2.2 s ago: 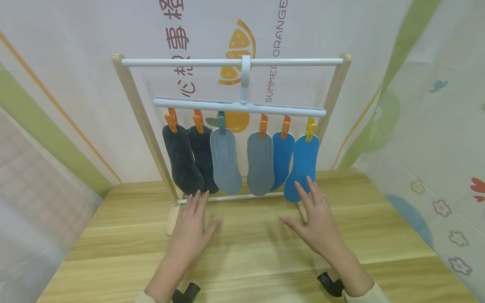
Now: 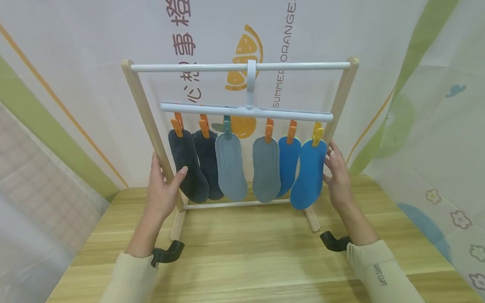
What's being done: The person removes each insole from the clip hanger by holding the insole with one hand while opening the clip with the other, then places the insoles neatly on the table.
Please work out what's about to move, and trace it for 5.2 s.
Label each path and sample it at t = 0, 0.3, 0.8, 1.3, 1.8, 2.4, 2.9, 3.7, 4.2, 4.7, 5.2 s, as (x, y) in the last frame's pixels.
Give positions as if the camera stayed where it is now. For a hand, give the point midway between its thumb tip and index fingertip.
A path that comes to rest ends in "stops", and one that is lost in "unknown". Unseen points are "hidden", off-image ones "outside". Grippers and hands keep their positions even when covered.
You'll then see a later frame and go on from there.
pale blue clip hanger: (249, 112) (247, 110) (241, 106) (244, 109) stops
blue insole: (310, 173) (307, 171) (300, 170) (303, 171) (305, 177) stops
blue insole: (288, 166) (285, 162) (278, 160) (281, 162) (282, 167) stops
gray insole: (266, 169) (264, 166) (256, 163) (261, 164) (259, 169) (259, 165) (263, 165) stops
yellow clip: (318, 135) (314, 132) (306, 131) (310, 134) (312, 137) stops
orange clip: (292, 132) (289, 130) (281, 128) (284, 130) (285, 133) stops
orange clip: (269, 130) (267, 128) (259, 125) (262, 128) stops
left hand: (166, 158) (164, 157) (157, 154) (158, 157) (159, 158) (156, 162) (154, 162) (191, 173) (224, 188) (253, 179) (270, 169)

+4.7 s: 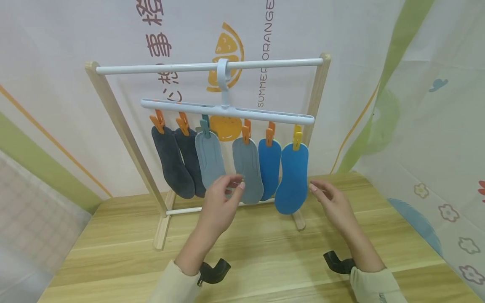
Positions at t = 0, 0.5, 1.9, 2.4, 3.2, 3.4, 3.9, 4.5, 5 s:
blue insole: (293, 178) (293, 178) (292, 178) (294, 178) (295, 180) (298, 183) (298, 185) (296, 186) (294, 189)
left hand: (240, 182) (256, 171) (268, 195) (271, 207) (281, 209) (284, 214) (285, 219) (284, 216) (280, 222)
right hand: (307, 184) (300, 188) (303, 187) (308, 163) (298, 135) (295, 133) (292, 130) (292, 126) (292, 126)

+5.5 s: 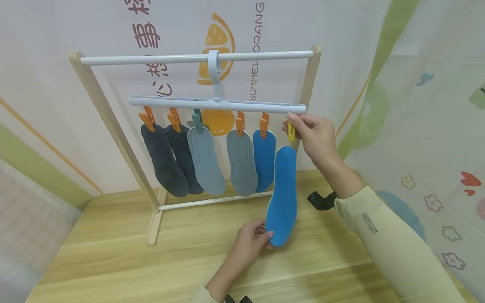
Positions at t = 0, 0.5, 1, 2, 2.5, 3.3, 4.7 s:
blue insole: (283, 196) (284, 212) (282, 220) stops
left hand: (271, 229) (276, 241) (277, 242) (278, 242) (272, 243) (271, 216) (256, 193)
right hand: (284, 117) (282, 117) (282, 119) (282, 118) (283, 118) (285, 119) (282, 127)

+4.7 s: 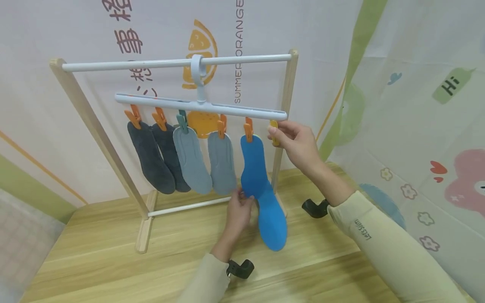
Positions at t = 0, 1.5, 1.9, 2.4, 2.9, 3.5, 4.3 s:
blue insole: (254, 167) (256, 172) (255, 171) (251, 172) (247, 174) (247, 174) (245, 179)
yellow clip: (274, 133) (274, 120) stops
left hand: (245, 192) (250, 199) (250, 198) (246, 198) (241, 199) stops
right hand: (266, 126) (283, 128) (274, 132) (251, 127) (250, 121) (243, 112) (243, 114)

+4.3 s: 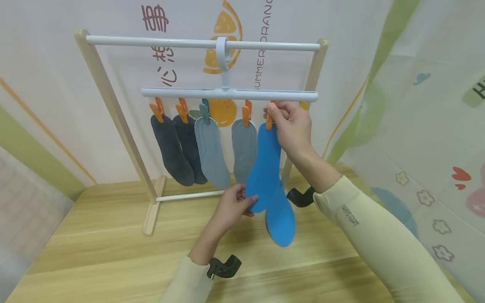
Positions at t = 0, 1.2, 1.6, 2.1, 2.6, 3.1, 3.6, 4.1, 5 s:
blue insole: (265, 168) (259, 189) (257, 194) (257, 201) (254, 207) (256, 207) (256, 208) stops
left hand: (253, 195) (248, 213) (248, 216) (248, 219) (246, 222) (248, 223) (248, 227) (247, 228) (240, 211)

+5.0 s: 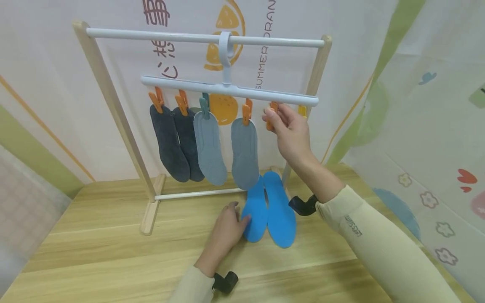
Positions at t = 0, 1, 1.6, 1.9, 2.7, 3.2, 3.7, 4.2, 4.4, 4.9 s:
gray insole: (245, 153) (247, 156) (251, 162) stops
left hand: (239, 209) (238, 182) (246, 188) (246, 190) stops
right hand: (264, 105) (264, 107) (266, 105) (269, 103) (276, 129) (247, 126) (245, 106) (243, 98) stops

